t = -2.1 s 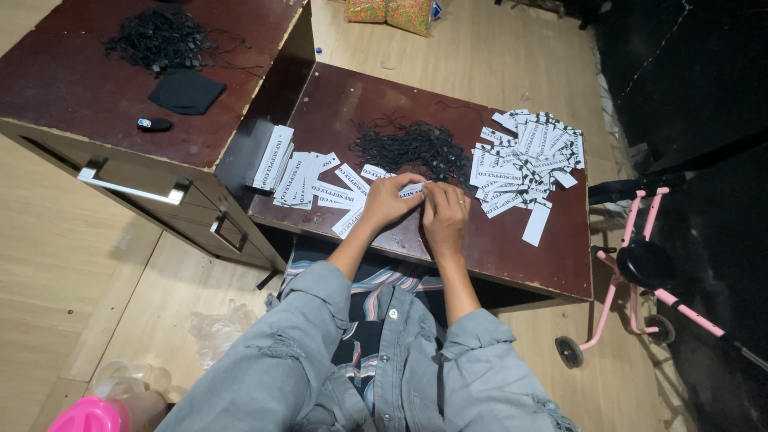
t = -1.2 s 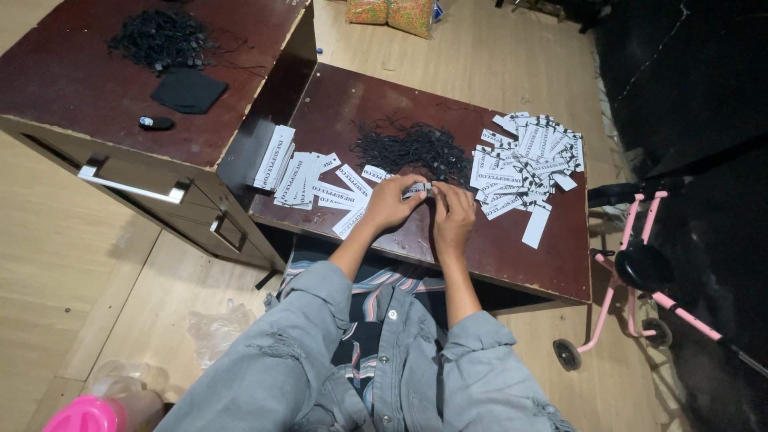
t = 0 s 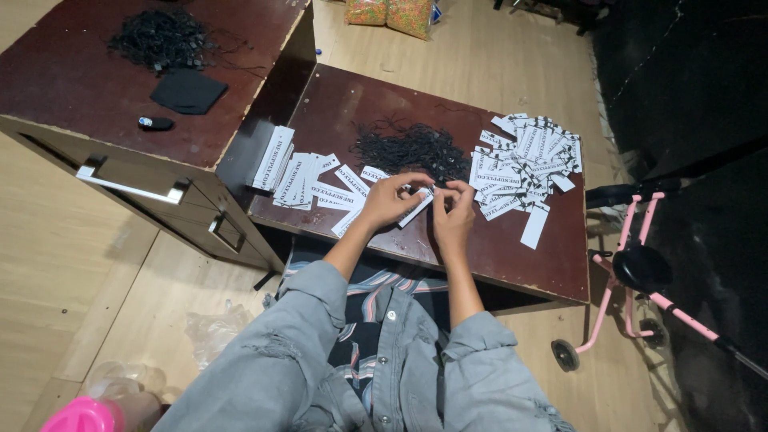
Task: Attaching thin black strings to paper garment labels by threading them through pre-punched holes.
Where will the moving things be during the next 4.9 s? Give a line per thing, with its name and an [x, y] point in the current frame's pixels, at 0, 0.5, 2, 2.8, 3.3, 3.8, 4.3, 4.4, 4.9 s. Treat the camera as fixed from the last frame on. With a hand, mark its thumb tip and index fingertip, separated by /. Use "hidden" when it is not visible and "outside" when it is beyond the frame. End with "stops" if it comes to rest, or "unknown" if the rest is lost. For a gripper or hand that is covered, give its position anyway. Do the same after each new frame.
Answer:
white printed paper label: [415, 209] [412, 214] [413, 194] [413, 187] [468, 175] [498, 179] [498, 179] [498, 179] hidden
thin black string: [434, 188] [429, 188] [410, 174] [413, 173] [475, 162] hidden hidden hidden hidden
left hand: [424, 196]/[431, 181] [423, 197]/[425, 188] [407, 176]/[406, 165] stops
right hand: [439, 192]/[451, 186] [434, 192]/[445, 186] [417, 195]/[419, 202] [413, 197]/[418, 201] [469, 188]/[468, 186] [483, 194]/[504, 187] [469, 194]/[471, 185] [466, 198]/[470, 190] [460, 197]/[463, 198]

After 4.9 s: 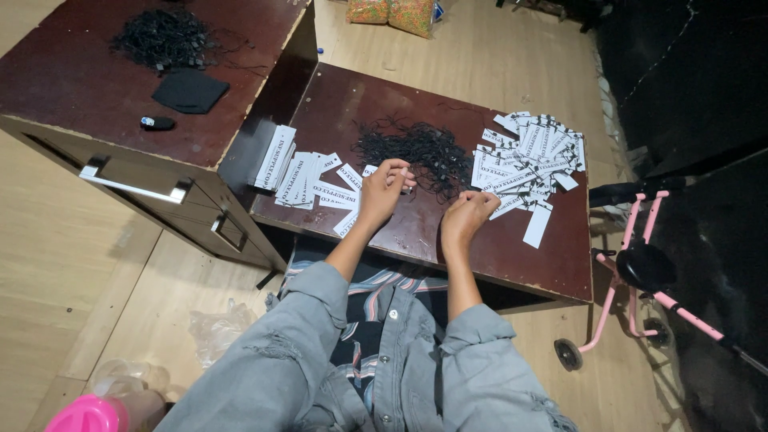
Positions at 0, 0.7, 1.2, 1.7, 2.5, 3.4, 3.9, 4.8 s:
white printed paper label: [370, 172] [370, 172] [370, 172] [370, 172] [370, 172] [370, 172] [370, 172] [391, 180]
thin black string: [458, 194] [444, 190] [428, 192] [439, 189] [454, 196] [427, 187] [435, 188] [439, 189]
left hand: [404, 171]/[408, 166] [419, 183]/[423, 177] [424, 194]/[436, 183] [419, 182]/[423, 179] [408, 173]/[411, 174] [420, 194]/[425, 166] [400, 184]/[411, 168] [406, 192]/[408, 176]
right hand: [462, 196]/[465, 197] [452, 187]/[453, 188] [427, 196]/[431, 193] [464, 194]/[465, 191] [496, 202]/[504, 198] [425, 193]/[428, 184] [438, 188]/[440, 190] [443, 188]/[444, 190]

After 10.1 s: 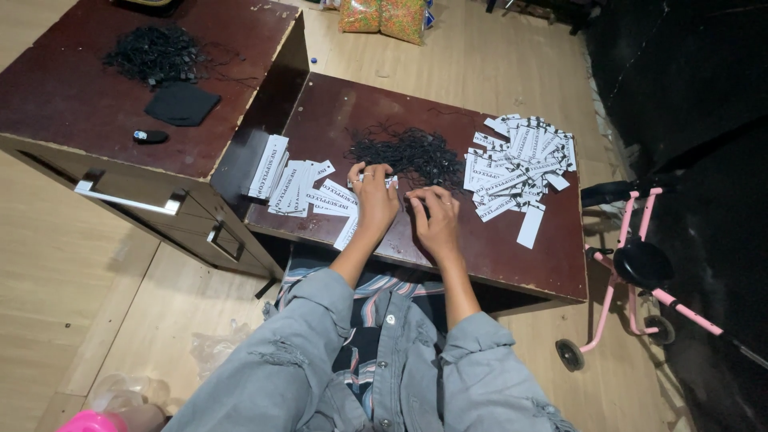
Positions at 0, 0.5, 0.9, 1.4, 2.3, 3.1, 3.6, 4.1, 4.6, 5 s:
white printed paper label: [376, 180] [375, 182] [375, 183] [390, 191] stops
thin black string: [407, 193] [399, 190] [396, 190] [410, 192] [418, 190] [419, 192] [420, 193] stops
left hand: [393, 184]/[390, 174] [387, 186]/[388, 167] [381, 181]/[384, 168] [378, 181]/[386, 170] [409, 198]/[402, 192] [409, 199]/[402, 190] stops
right hand: [413, 199]/[410, 199] [404, 203]/[402, 202] [400, 202]/[398, 200] [413, 197]/[411, 194] [424, 194]/[423, 194] [424, 194]/[422, 195] [425, 194]/[425, 196] [433, 193]/[429, 195] stops

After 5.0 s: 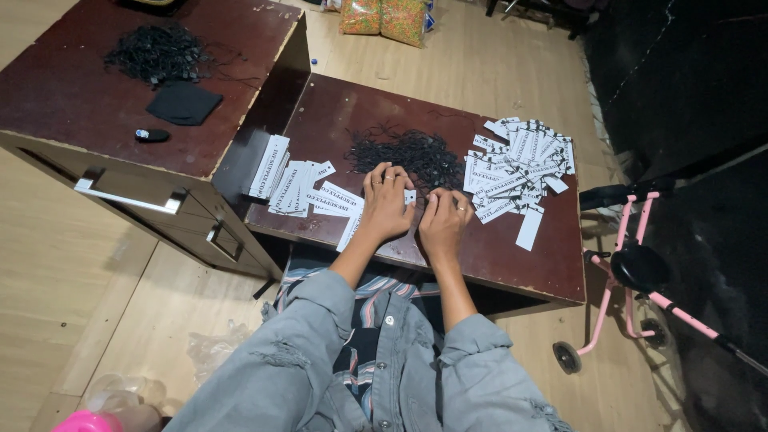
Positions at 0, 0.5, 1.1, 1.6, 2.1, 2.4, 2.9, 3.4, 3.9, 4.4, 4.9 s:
white printed paper label: [392, 194] [393, 193] [401, 174] [406, 181] [406, 188] [405, 189] [405, 189] [405, 181] [404, 185] [409, 175] [398, 191]
left hand: [412, 206]/[408, 191] [411, 199]/[416, 192] [412, 189]/[421, 189] [410, 190]/[422, 179] [414, 195]/[427, 184] stops
right hand: [433, 196]/[432, 199] [435, 195]/[433, 197] [425, 199]/[425, 196] [426, 199]/[431, 193] [432, 196]/[444, 199] [432, 194]/[442, 197] [429, 198]/[433, 184] [427, 200]/[435, 194] [430, 198]/[427, 189] [428, 198]/[429, 192] [460, 193]/[461, 190]

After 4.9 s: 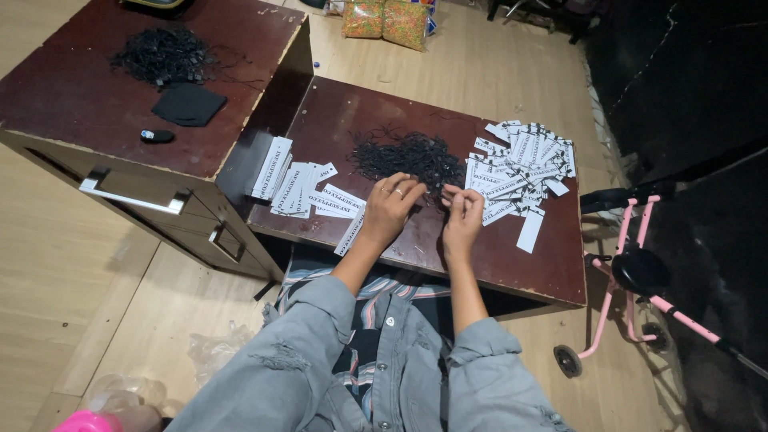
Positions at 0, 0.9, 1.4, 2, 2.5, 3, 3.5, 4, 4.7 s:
thin black string: [436, 194] [416, 196] [421, 197] [428, 205] [422, 198] [415, 199] [426, 207] [422, 200] [420, 198]
left hand: [418, 191]/[424, 188] [413, 186]/[409, 183] [420, 194]/[422, 190] [424, 204]/[426, 200] [417, 192]/[415, 193] [412, 190]/[410, 187] [422, 205]/[423, 201] [416, 193]/[416, 191] [419, 193]/[418, 191]
right hand: [462, 194]/[462, 192] [420, 202]/[423, 201] [426, 199]/[426, 200] [435, 198]/[437, 200] [425, 207]/[425, 203] [413, 208]/[416, 211] [436, 198]/[435, 201] [422, 207]/[424, 204] [419, 207]/[420, 204]

